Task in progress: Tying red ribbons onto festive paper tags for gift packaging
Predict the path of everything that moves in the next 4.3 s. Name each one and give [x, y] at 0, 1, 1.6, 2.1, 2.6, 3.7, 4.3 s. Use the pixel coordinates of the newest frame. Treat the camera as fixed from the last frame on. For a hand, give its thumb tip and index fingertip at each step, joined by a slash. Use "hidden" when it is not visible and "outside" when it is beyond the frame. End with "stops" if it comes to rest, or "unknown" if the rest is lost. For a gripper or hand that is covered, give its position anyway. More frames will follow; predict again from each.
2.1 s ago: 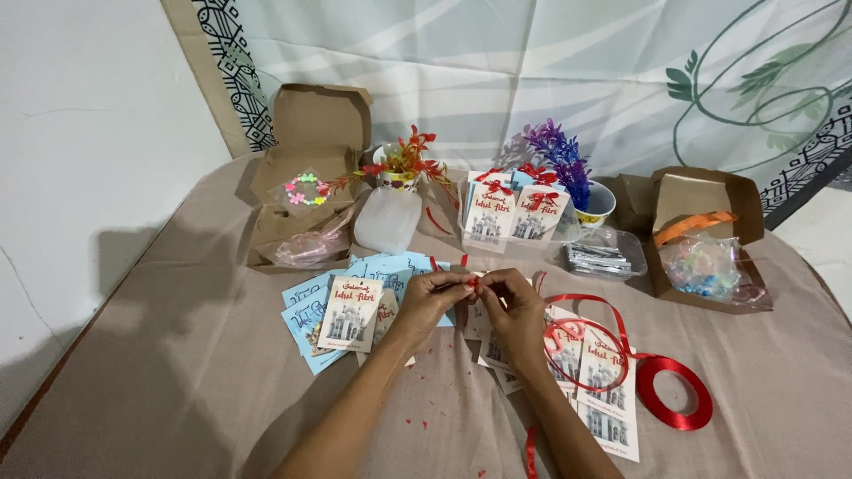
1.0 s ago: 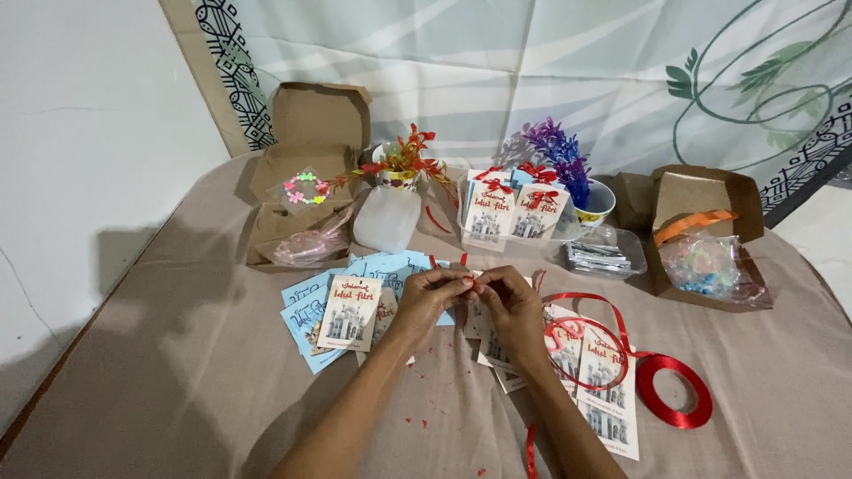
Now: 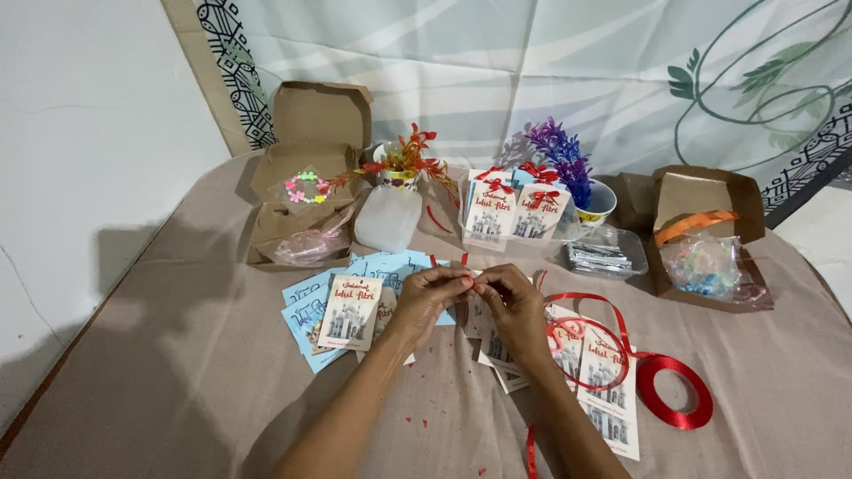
right hand: [477, 282]/[474, 283] [487, 284]/[484, 274] [483, 289]/[483, 283] [485, 290]/[486, 284] [485, 289]/[484, 281] [500, 273]/[490, 272] [482, 285]/[476, 280]

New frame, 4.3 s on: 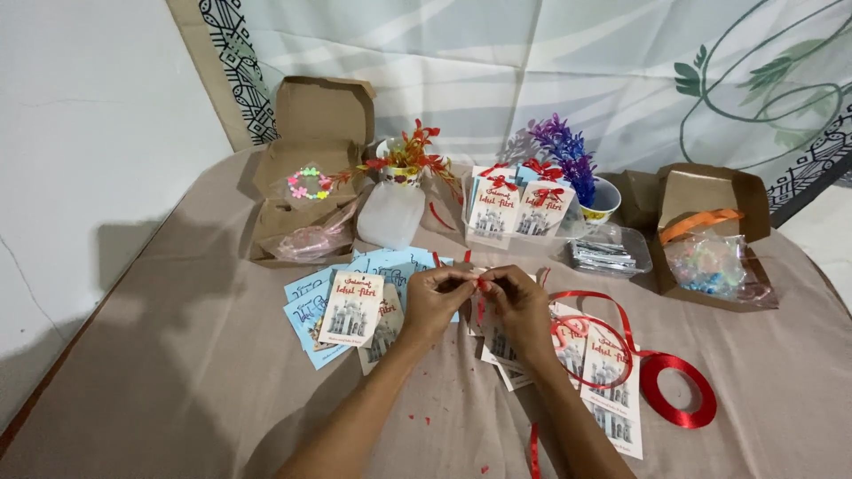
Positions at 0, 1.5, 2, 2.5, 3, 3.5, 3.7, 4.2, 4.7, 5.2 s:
short red ribbon piece: [481, 286] [489, 259] [480, 272] [473, 319] [468, 279] [472, 269] [480, 259] [481, 265] [469, 252] [467, 259]
left hand: [475, 282]/[478, 273] [450, 261]/[448, 272] [441, 239]/[446, 247] [454, 292]/[459, 296] [468, 269]/[476, 272] [457, 268]/[454, 276] [458, 256]/[463, 268] [469, 243]/[474, 250] [441, 223]/[450, 229] [446, 230]/[453, 239]
right hand: [485, 283]/[479, 278] [544, 256]/[545, 267] [492, 282]/[504, 273] [488, 278]/[496, 281] [462, 290]/[455, 270] [491, 272]/[491, 284] [512, 259]/[512, 275] [504, 264]/[514, 259] [482, 269]/[483, 270] [502, 262]/[500, 276]

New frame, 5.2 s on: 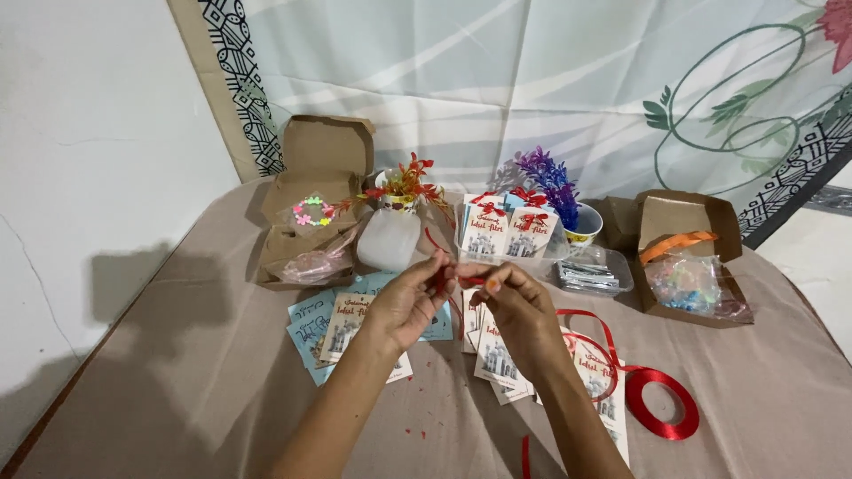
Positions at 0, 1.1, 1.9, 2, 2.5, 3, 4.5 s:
short red ribbon piece: [459, 279] [469, 272] [471, 283] [471, 284] [474, 290] [476, 294] [481, 282]
left hand: [440, 254]/[447, 261] [473, 279]/[466, 266] [470, 289]/[472, 269] [469, 289]/[472, 274] [469, 291]/[476, 282] [472, 298]/[476, 286] [476, 283]/[474, 272]
right hand: [489, 281]/[488, 294] [483, 283]/[486, 277] [473, 294]/[485, 270] [473, 297]/[482, 270] [475, 294]/[477, 280] [471, 295]/[470, 277] [486, 288]/[490, 264]

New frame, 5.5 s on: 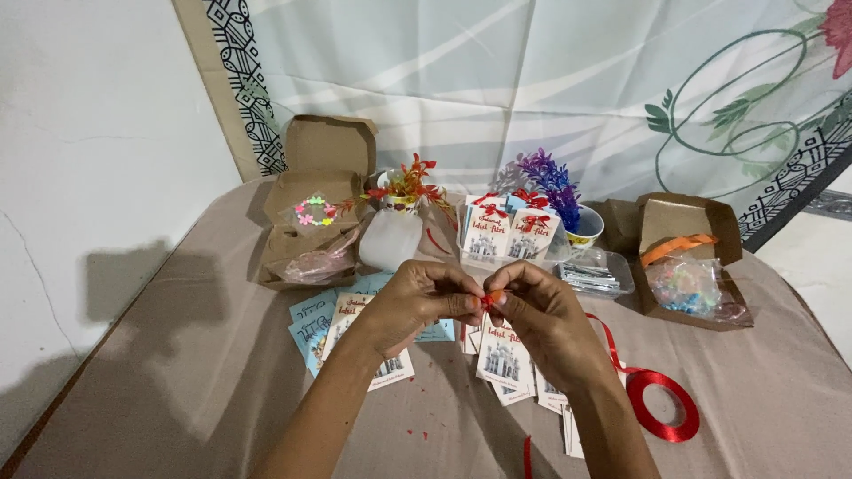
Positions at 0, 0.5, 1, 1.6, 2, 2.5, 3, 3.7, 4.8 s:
short red ribbon piece: [486, 301] [483, 299] [483, 299] [485, 292] [490, 283] stops
left hand: [483, 305]/[481, 295] [478, 295]/[478, 288] [477, 299]/[477, 287] [484, 290]/[484, 281] [482, 285]/[482, 274] [481, 282]/[479, 268] [486, 283]/[482, 270] [483, 271]/[478, 266] [471, 266]/[470, 267]

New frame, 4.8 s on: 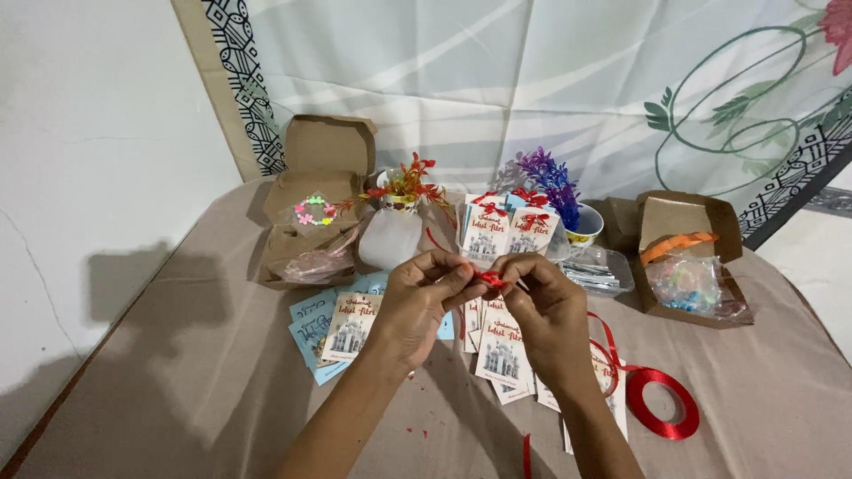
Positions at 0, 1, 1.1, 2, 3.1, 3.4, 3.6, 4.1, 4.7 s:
left hand: [469, 265]/[468, 266] [474, 264]/[473, 269] [480, 266]/[478, 264] [496, 285]/[482, 249] [475, 270]/[482, 254] [476, 271]/[477, 252] [472, 269]/[471, 249] [478, 275]/[483, 263] [470, 265]/[477, 264]
right hand: [502, 286]/[503, 289] [506, 280]/[502, 269] [511, 277]/[505, 274] [518, 275]/[509, 273] [502, 290]/[504, 271] [501, 285]/[499, 281] stops

